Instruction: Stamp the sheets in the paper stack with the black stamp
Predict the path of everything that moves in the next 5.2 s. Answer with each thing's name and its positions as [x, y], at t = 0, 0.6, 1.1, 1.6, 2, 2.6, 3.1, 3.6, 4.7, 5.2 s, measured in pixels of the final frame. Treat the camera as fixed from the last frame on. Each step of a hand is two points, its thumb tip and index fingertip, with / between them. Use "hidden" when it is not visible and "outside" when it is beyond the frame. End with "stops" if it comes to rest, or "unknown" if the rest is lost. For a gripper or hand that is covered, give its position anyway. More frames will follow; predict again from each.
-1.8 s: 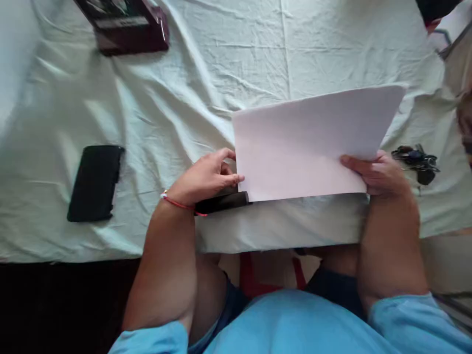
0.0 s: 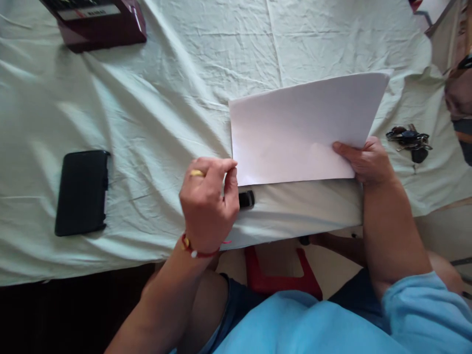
white paper stack: [304, 131] [306, 129] [316, 119] [312, 121] [317, 108] [319, 98] [316, 104] [277, 123] [283, 109] [285, 102]
left hand: [226, 171]/[239, 169] [245, 179]/[257, 179] [238, 169]/[238, 168] [227, 153]/[239, 159] [235, 160]/[244, 152] [232, 167]/[239, 157] [243, 153]/[244, 159] [219, 157]/[217, 164] [233, 154]/[228, 167] [236, 160]/[227, 169]
right hand: [328, 145]/[334, 144] [336, 146]/[347, 139] [340, 144]/[352, 136] [337, 144]/[348, 136] [345, 139]/[357, 132] [350, 135]/[359, 126] [351, 141]/[364, 129] [314, 133]/[321, 124] [330, 117]/[333, 114] [332, 114]/[337, 111]

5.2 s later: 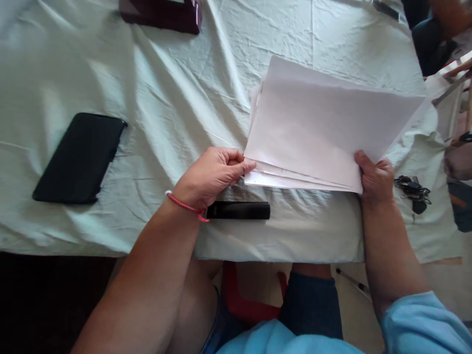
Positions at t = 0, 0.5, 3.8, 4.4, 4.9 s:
white paper stack: [319, 128] [321, 125] [325, 128] [320, 127] [309, 126]
left hand: [261, 168]/[250, 175] [263, 175]/[248, 171] [267, 152]/[255, 148] [269, 156]/[262, 155] [271, 147]/[260, 153]
right hand: [355, 150]/[356, 148] [357, 150]/[357, 149] [351, 166]/[367, 152] unknown

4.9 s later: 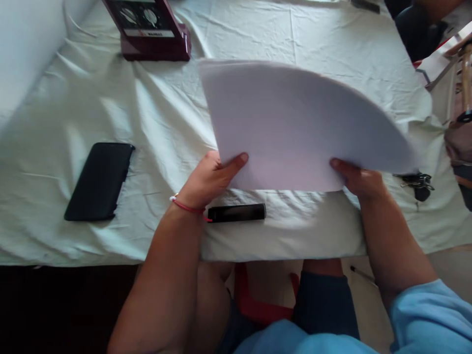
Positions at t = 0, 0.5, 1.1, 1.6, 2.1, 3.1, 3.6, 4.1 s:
white paper stack: [295, 128] [308, 144] [314, 137] [309, 132] [305, 140] [310, 125] [313, 114] [310, 119]
black oblong stamp: [237, 212] [237, 212] [229, 196] [228, 195] [229, 193] [240, 206] stops
left hand: [258, 152]/[252, 159] [252, 180]/[243, 177] [241, 201]/[243, 191] [238, 201]/[231, 190] [234, 196]/[226, 191] [238, 183]/[232, 193] [246, 162]/[232, 173] [247, 158]/[229, 171]
right hand: [329, 161]/[344, 155] [330, 161]/[337, 158] [330, 161]/[338, 155] [327, 161]/[335, 152] [326, 163]/[333, 155] [332, 157]/[341, 145] [339, 150]/[345, 142] [344, 150]/[344, 141]

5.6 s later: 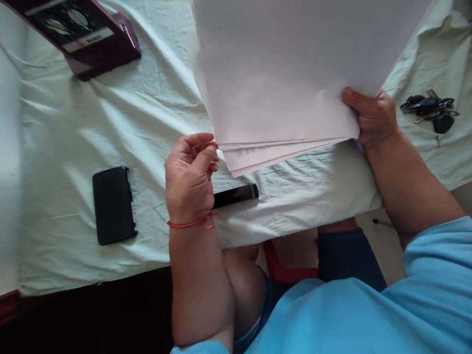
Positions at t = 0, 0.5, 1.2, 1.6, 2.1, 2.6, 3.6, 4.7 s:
white paper stack: [291, 67] [295, 58] [297, 58] [296, 59] [296, 62] [294, 63] [286, 67] [287, 118]
left hand: [219, 141]/[209, 139] [219, 147]/[217, 143] [229, 147]/[218, 153] [232, 134]/[212, 146] [229, 138]/[220, 158] [225, 130]/[219, 158] [216, 125]/[212, 127] [230, 129]/[217, 129]
right hand: [342, 99]/[344, 91] [341, 97]/[345, 89] [343, 96]/[346, 88] [344, 97]/[347, 91] [343, 99]/[346, 90] [341, 98]/[338, 91] [339, 114]/[334, 78] [323, 126]/[331, 109]

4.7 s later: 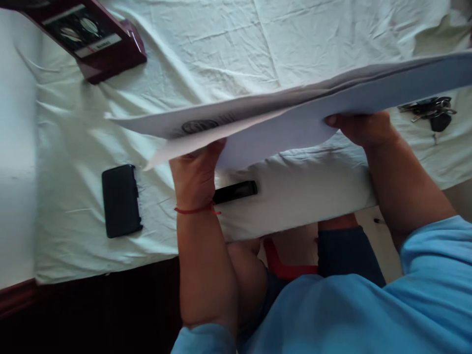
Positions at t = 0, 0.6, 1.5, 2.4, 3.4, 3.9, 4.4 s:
white paper stack: [284, 118] [282, 97] [290, 115] [292, 117] [293, 87] [292, 86] [290, 81]
black oblong stamp: [234, 192] [234, 192] [234, 192] [233, 187] [243, 199] stops
left hand: [229, 128]/[217, 129] [240, 132]/[233, 141] [247, 169]/[239, 169] [249, 191]/[241, 189] [223, 136]/[215, 149] [231, 129]/[222, 158] unknown
right hand: [320, 125]/[329, 109] [316, 125]/[319, 107] [320, 131]/[324, 118] [321, 132]/[322, 120] [325, 113]/[332, 95] [331, 96]/[330, 89] [333, 97]/[332, 87]

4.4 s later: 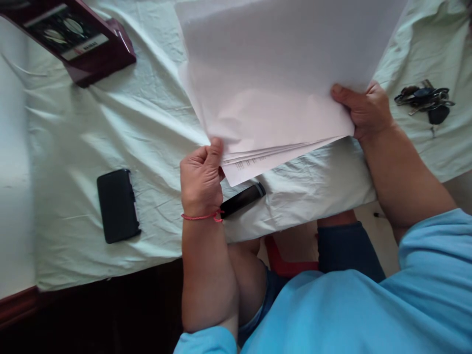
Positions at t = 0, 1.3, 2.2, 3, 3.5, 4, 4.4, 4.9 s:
white paper stack: [284, 77] [286, 68] [284, 67] [287, 65] [273, 65] [264, 81] [280, 107] [287, 84]
right hand: [328, 92]/[328, 81] [334, 86]/[331, 78] [335, 92]/[328, 82] [343, 88]/[334, 64] [340, 106]/[331, 71] [334, 111]/[332, 84] [317, 120]/[330, 100] [316, 122]/[324, 100]

